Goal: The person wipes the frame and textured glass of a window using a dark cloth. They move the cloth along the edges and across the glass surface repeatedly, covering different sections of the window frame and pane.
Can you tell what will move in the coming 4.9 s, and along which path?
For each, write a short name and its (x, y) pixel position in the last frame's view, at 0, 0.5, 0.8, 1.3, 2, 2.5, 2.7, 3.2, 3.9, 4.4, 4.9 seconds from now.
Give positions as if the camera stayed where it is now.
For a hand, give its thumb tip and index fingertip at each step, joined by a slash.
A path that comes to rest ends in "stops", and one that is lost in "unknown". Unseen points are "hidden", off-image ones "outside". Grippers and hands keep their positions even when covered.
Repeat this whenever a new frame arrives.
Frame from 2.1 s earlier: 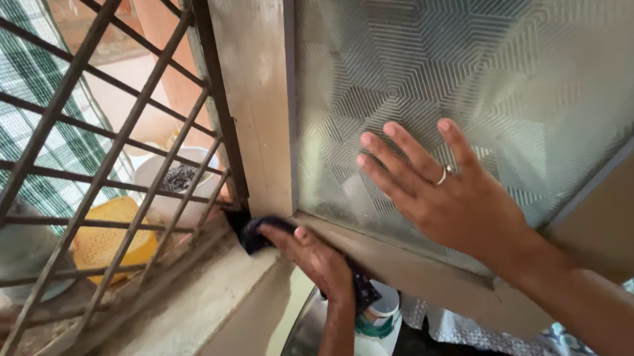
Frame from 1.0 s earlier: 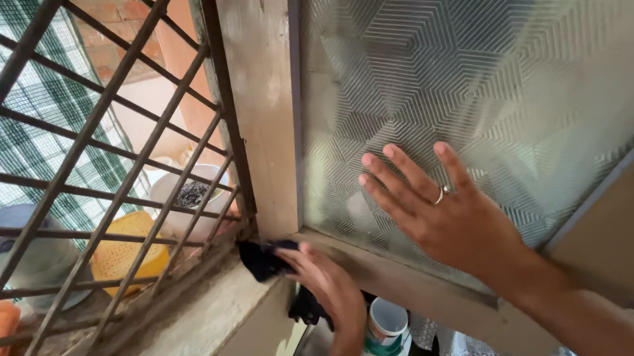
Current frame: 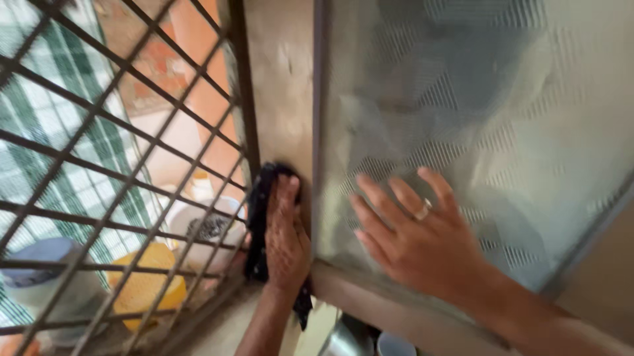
dark patterned cloth: (263, 222) (249, 145) (279, 152) (285, 185) (275, 230) (270, 230) (284, 119) (277, 37) outside outside outside
left hand: (292, 205)/(292, 177) (265, 162)/(274, 137) (309, 176)/(298, 145) (304, 205)/(298, 176) (303, 218)/(288, 192) (305, 217)/(292, 187) (313, 102)/(297, 59) outside outside outside outside
right hand: (358, 230)/(353, 194) (336, 15)/outside (327, 24)/outside (343, 46)/(348, 16) (356, 14)/(378, 22) outside outside outside outside outside outside

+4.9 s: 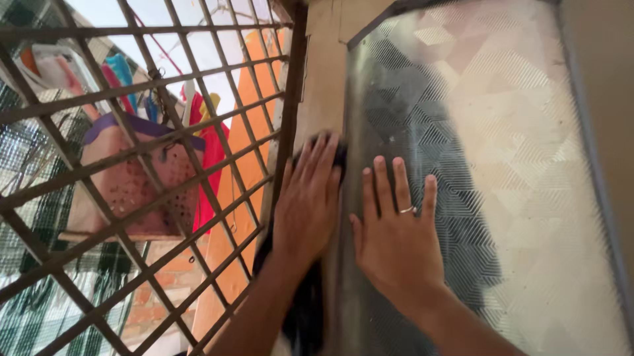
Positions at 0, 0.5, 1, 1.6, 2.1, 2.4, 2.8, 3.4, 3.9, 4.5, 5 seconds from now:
dark patterned cloth: (302, 247) (299, 214) (308, 231) (300, 241) (302, 192) (319, 241) (300, 197) (304, 160) (305, 159) (315, 208) (296, 221)
left hand: (334, 173)/(330, 139) (325, 126)/(320, 95) (320, 247)/(319, 211) (320, 232)/(316, 212) (327, 147)/(323, 110) (336, 234)/(335, 207) (330, 142)/(322, 109) (330, 98)/(319, 66) (327, 136)/(318, 105) (328, 216)/(327, 178) (325, 179)/(325, 142)
right hand: (355, 218)/(370, 173) (347, 214)/(366, 167) (342, 220)/(363, 175) (335, 223)/(357, 177) (339, 223)/(361, 176) (351, 222)/(364, 176) (352, 205)/(362, 178) (357, 135)/(375, 88) (356, 137)/(373, 90) (361, 135)/(381, 92) (362, 141)/(382, 96)

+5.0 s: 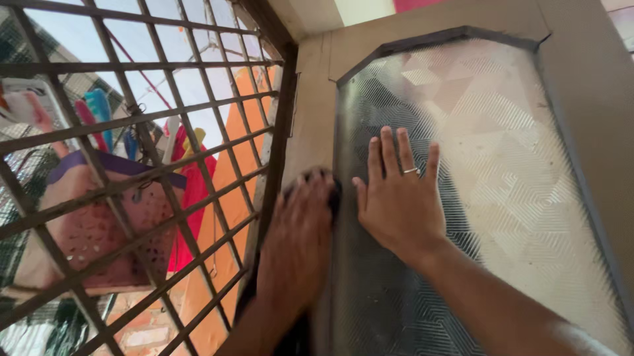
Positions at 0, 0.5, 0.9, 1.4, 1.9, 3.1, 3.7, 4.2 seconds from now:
dark patterned cloth: (295, 262) (321, 309) (295, 271) (308, 283) (315, 188) (302, 157) (305, 182) (319, 170)
left hand: (324, 218)/(324, 182) (333, 321)/(334, 289) (327, 225)/(325, 191) (322, 300)/(319, 262) (332, 106)/(324, 82) (328, 84)/(321, 63) (317, 121)/(313, 94) (322, 93)/(314, 76)
right hand: (360, 180)/(378, 139) (362, 177)/(379, 137) (362, 180)/(381, 140) (361, 185)/(380, 145) (364, 172)/(377, 160) (389, 119)/(412, 82) (392, 123)/(413, 82) (388, 127)/(408, 86)

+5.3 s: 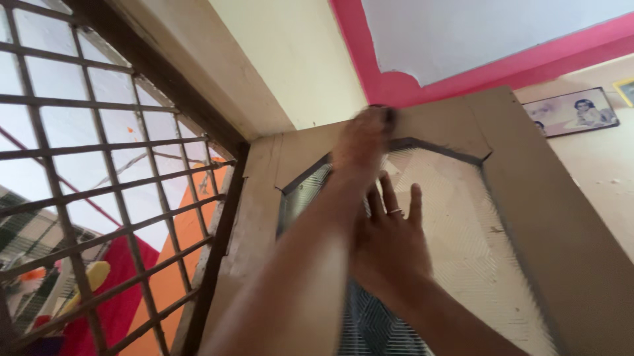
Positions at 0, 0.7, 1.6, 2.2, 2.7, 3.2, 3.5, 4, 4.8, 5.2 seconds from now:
dark patterned cloth: (378, 124) (322, 229) (271, 266) (288, 237) (361, 187) (396, 190) (403, 187) (269, 255) outside outside
left hand: (378, 130)/(377, 113) (321, 146)/(316, 126) (278, 189)/(281, 164) (301, 158)/(297, 136) (430, 121)/(429, 99) (483, 102)/(488, 91) (409, 117)/(419, 98) (278, 168)/(285, 147) (248, 295)/(253, 257) (254, 257)/(268, 221)
right hand: (330, 231)/(350, 177) (339, 232)/(366, 179) (335, 226)/(363, 178) (334, 227)/(362, 178) (337, 231)/(366, 181) (337, 227)/(371, 180) (341, 236)/(361, 189) (339, 237)/(368, 186) (334, 306)/(366, 248) (336, 317)/(363, 255)

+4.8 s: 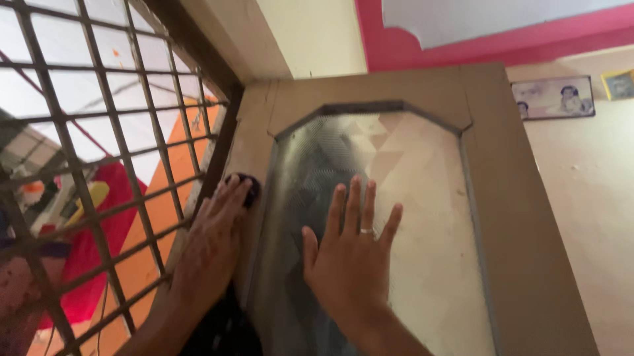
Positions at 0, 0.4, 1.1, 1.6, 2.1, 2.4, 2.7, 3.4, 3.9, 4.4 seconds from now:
dark patterned cloth: (226, 287) (207, 277) outside outside outside outside outside outside outside outside
left hand: (235, 218)/(242, 187) (243, 186)/(259, 157) (228, 277)/(240, 232) (245, 302)/(262, 261) outside outside outside outside outside outside
right hand: (308, 232)/(342, 189) (308, 240)/(339, 195) (295, 298)/(307, 234) (340, 297)/(349, 241) outside/(300, 334) outside/(290, 346) outside/(289, 343) outside/(296, 342) outside/(297, 343) outside/(296, 339)

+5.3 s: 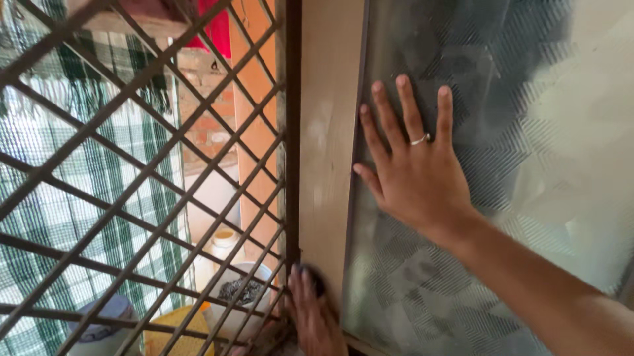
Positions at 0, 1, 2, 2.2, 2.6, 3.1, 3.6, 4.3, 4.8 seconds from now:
dark patterned cloth: (310, 292) outside outside outside outside outside outside outside outside
left hand: (319, 294)/(300, 271) outside outside outside outside outside outside outside outside
right hand: (354, 168)/(363, 110) (375, 318)/(360, 277) (378, 318)/(360, 280) (382, 315)/(361, 278) (397, 314)/(364, 291) (433, 332)/(412, 296) (436, 333)/(419, 300) (444, 331)/(418, 293) (448, 328)/(423, 294)

